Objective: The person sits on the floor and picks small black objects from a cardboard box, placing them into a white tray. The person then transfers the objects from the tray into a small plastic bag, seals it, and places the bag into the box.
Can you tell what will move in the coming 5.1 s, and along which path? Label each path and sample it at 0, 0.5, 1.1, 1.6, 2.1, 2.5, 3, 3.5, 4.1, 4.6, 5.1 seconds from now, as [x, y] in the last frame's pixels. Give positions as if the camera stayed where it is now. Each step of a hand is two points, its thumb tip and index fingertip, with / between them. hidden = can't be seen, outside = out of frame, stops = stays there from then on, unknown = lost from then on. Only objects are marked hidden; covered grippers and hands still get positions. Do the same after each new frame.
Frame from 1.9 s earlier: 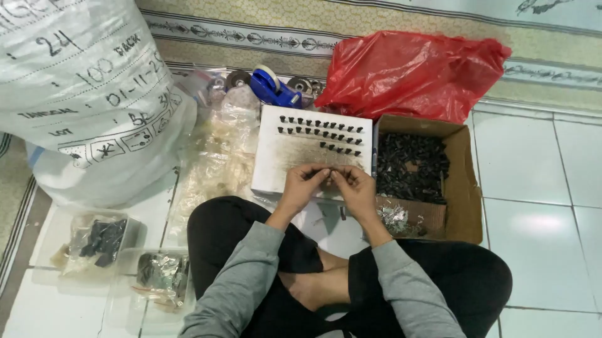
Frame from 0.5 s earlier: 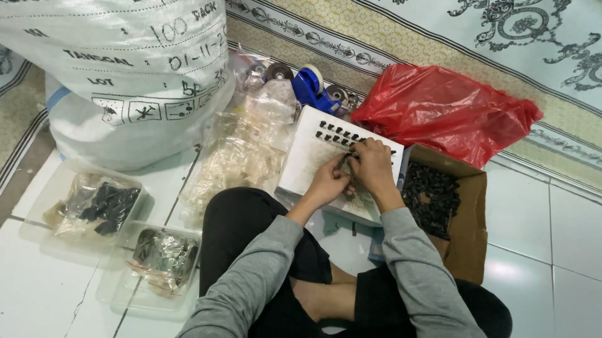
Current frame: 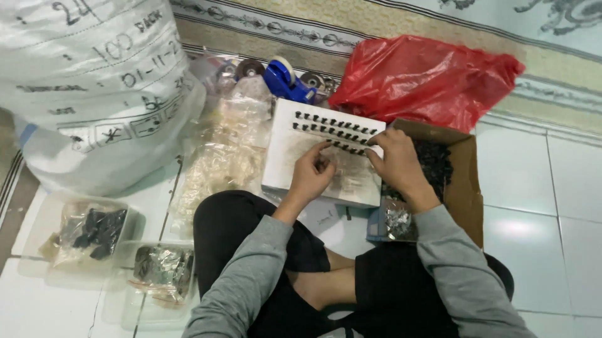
left hand: [334, 164]/[331, 146] [402, 196]/[407, 190] [414, 171]/[414, 171] [429, 169]/[428, 167] [429, 179]/[429, 180] [422, 179]/[424, 178] [364, 184]/[365, 178] [361, 175]/[361, 168] stops
right hand: [368, 153]/[369, 145] [423, 199]/[425, 193] [442, 186]/[434, 186] [431, 173]/[425, 176] [432, 182]/[426, 187] [439, 183]/[433, 186] [416, 174]/[413, 172] [371, 176]/[370, 174] [373, 172]/[371, 174] [368, 177]/[366, 179] [373, 173]/[372, 168]

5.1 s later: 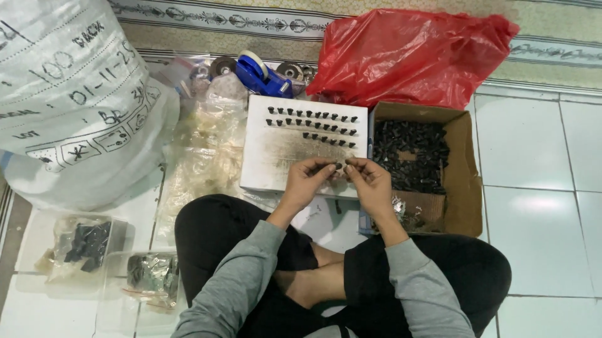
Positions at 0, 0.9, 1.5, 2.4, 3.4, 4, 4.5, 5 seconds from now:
small black plastic piece: [339, 166] [303, 132] [296, 133] [301, 131] stops
left hand: [336, 166]/[337, 161] [286, 158]/[278, 138] [293, 160]/[285, 137] [320, 169]/[324, 158] [421, 159]/[427, 156] [428, 164]/[432, 161] [416, 161]/[416, 164] [384, 176]/[385, 169]
right hand: [348, 166]/[347, 160] [302, 134]/[301, 130] [301, 135]/[300, 131] [408, 162]/[406, 156] [438, 164]/[432, 166] [435, 163]/[429, 167] [435, 163]/[429, 168] [434, 153]/[430, 152]

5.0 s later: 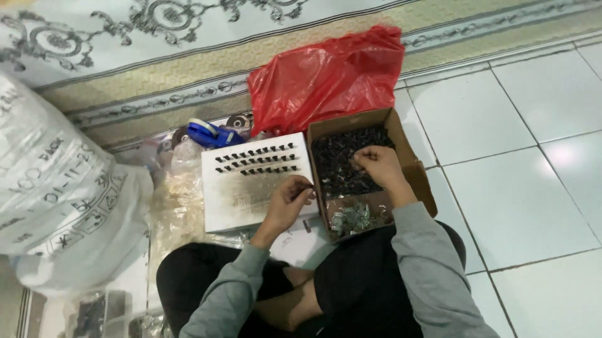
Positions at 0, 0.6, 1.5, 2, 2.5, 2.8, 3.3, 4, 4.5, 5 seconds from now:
small black plastic piece: [310, 189] [269, 197] [273, 198] [276, 201] [276, 199] [274, 196] [241, 173] stops
left hand: [311, 190]/[312, 184] [260, 202]/[260, 193] [264, 201]/[264, 194] [264, 202]/[264, 197] [264, 201]/[265, 194] [258, 198]/[260, 192] [223, 201]/[215, 184] [231, 196]/[224, 179] [231, 198]/[224, 182] [253, 200]/[251, 200]
right hand: [356, 157]/[355, 157] [274, 197]/[275, 194] [266, 199]/[266, 199] [272, 203]/[273, 202] [272, 200]/[272, 198] [267, 199]/[269, 196] [234, 174]/[233, 171] [242, 173]/[240, 169] [239, 175]/[238, 171] [296, 178]/[296, 175]

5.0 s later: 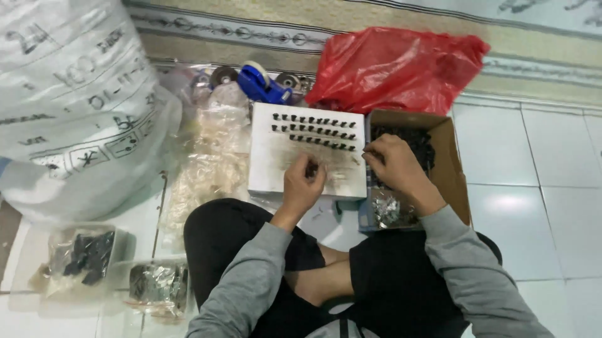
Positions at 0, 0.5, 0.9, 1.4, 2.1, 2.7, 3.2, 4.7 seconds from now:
left hand: [323, 166]/[319, 165] [397, 184]/[401, 174] [391, 166]/[390, 168] [396, 170]/[398, 162] [406, 159]/[401, 157] [405, 164]/[399, 165] [400, 165]/[399, 168] [333, 164]/[335, 159]
right hand: [366, 155]/[365, 152] [409, 178]/[406, 174] [406, 174]/[404, 173] [413, 170]/[408, 174] [408, 168]/[404, 176] [408, 167]/[402, 170] [406, 168]/[402, 173] [353, 161]/[349, 161]

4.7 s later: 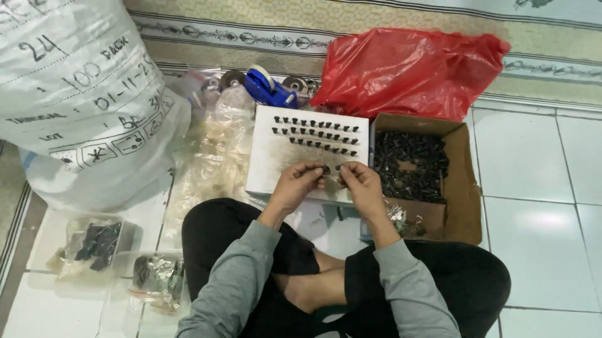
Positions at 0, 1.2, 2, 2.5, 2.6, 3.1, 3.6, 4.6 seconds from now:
small black plastic piece: [325, 170] [328, 169] [287, 138] stops
left hand: [322, 171]/[325, 166] [325, 168]/[326, 164] [275, 158]/[268, 139] [274, 158]/[270, 137] [275, 160]/[270, 139] [282, 153]/[281, 156] [349, 188]/[347, 191] [407, 172]/[405, 176]
right hand: [343, 168]/[340, 168] [331, 167]/[330, 166] [287, 142]/[287, 137] [287, 141]/[286, 138] [287, 142]/[286, 137] [325, 139]/[328, 128] [429, 204]/[441, 203] [420, 180]/[417, 177]

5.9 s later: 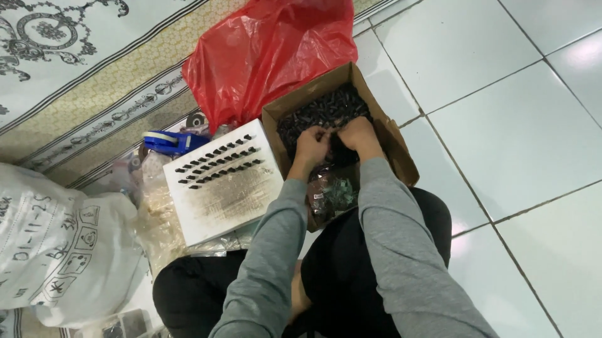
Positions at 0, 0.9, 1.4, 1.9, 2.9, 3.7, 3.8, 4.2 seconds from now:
small black plastic piece: hidden [306, 162] [301, 154] [318, 149] [317, 150] [312, 150] [313, 149] hidden
left hand: [329, 135]/[328, 134] [310, 162]/[309, 157] [301, 154]/[302, 148] [315, 143]/[321, 144] [316, 149]/[316, 144] [314, 146]/[315, 141] [313, 148]/[315, 143] [324, 168]/[325, 169]
right hand: [338, 131]/[347, 134] [342, 147]/[338, 145] [331, 145]/[332, 145] [319, 142]/[322, 140] [318, 151]/[319, 146] [312, 153]/[312, 149] [314, 148]/[314, 144] [327, 149]/[327, 146]

